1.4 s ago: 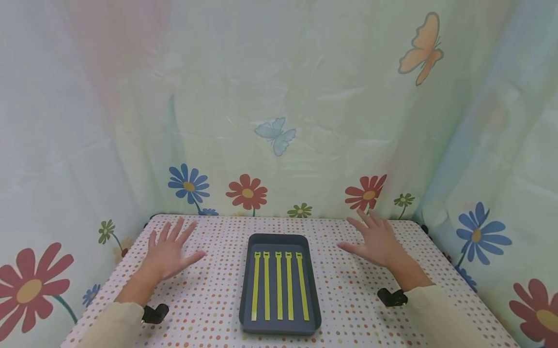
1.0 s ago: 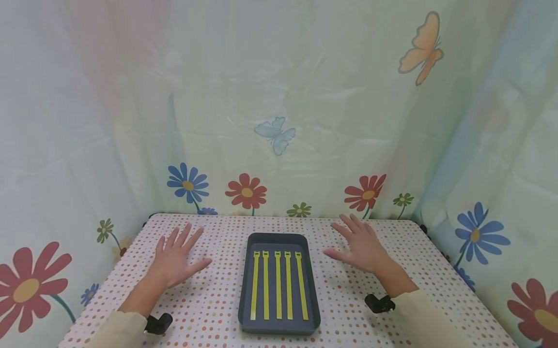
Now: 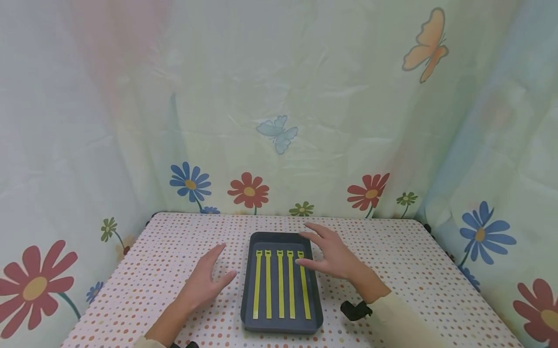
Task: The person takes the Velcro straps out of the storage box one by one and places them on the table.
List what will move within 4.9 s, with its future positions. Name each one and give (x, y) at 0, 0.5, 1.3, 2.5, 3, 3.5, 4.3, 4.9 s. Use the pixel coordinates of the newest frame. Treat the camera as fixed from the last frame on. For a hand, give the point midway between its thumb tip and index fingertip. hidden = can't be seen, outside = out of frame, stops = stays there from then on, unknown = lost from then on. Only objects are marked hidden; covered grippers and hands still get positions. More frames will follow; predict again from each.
left hand: (242, 257) (254, 267) (261, 274) stops
right hand: (310, 248) (294, 254) (277, 270) (268, 283) stops

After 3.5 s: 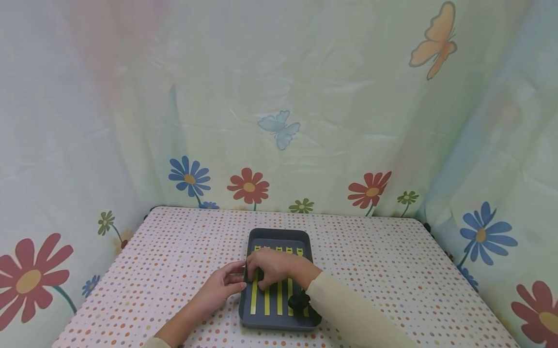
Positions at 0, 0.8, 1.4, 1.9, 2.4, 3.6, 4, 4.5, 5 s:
yellow Velcro strap: (255, 280) (254, 280) (255, 279) (255, 279) (255, 278) (259, 259) (275, 248) (289, 237) (303, 242)
right hand: (266, 285) (267, 281) (268, 282) (269, 282) (268, 280) (274, 258) (285, 248) (300, 238) (310, 237)

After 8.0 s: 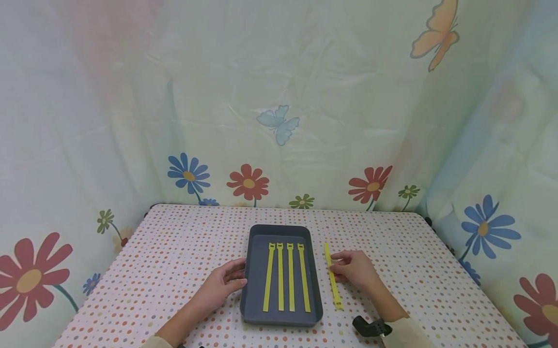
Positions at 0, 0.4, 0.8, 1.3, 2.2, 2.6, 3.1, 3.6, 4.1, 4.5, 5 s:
yellow Velcro strap: (331, 275) (332, 275) (332, 275) (332, 276) (328, 253) stops
right hand: (343, 264) (344, 265) (343, 266) (344, 267) (345, 261) (336, 250) (312, 250) (289, 265) (280, 271) (277, 275) (279, 276)

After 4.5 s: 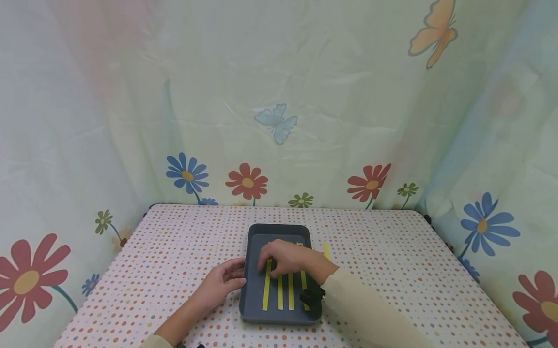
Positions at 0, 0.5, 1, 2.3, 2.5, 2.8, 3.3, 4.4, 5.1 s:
yellow Velcro strap: (268, 276) (268, 276) (266, 276) (263, 276) (262, 275) (262, 276) (261, 272) (277, 260) (285, 255)
right hand: (276, 274) (278, 275) (278, 277) (276, 277) (276, 277) (275, 277) (275, 274) (282, 261) (293, 254)

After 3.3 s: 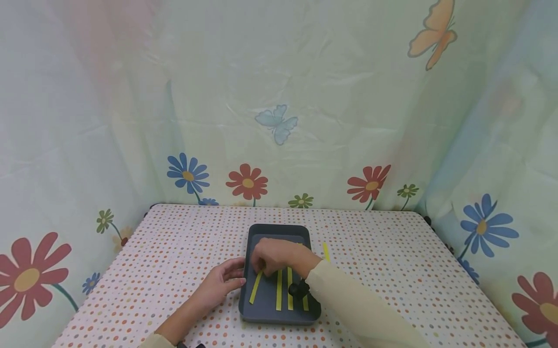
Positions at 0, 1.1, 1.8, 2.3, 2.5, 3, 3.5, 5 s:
yellow Velcro strap: (261, 272) (276, 260) (285, 255) (290, 253) (294, 253) (302, 249) (311, 247) (337, 258)
right hand: (274, 274) (282, 261) (292, 254) (298, 250) (301, 247) (310, 241) (320, 239) (349, 249)

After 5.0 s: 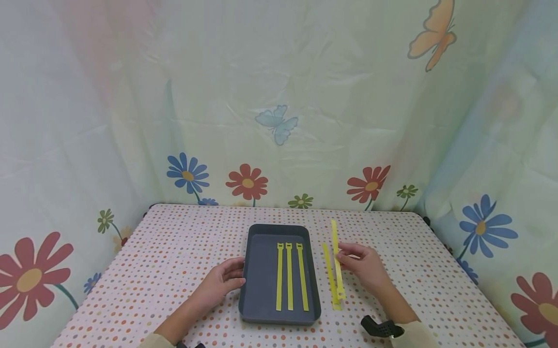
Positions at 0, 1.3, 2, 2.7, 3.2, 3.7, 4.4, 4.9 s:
yellow Velcro strap: (337, 258) (342, 272) (340, 274) (343, 280) stops
right hand: (348, 250) (355, 264) (355, 267) (355, 268) (349, 260) (333, 252) (309, 250) (296, 251)

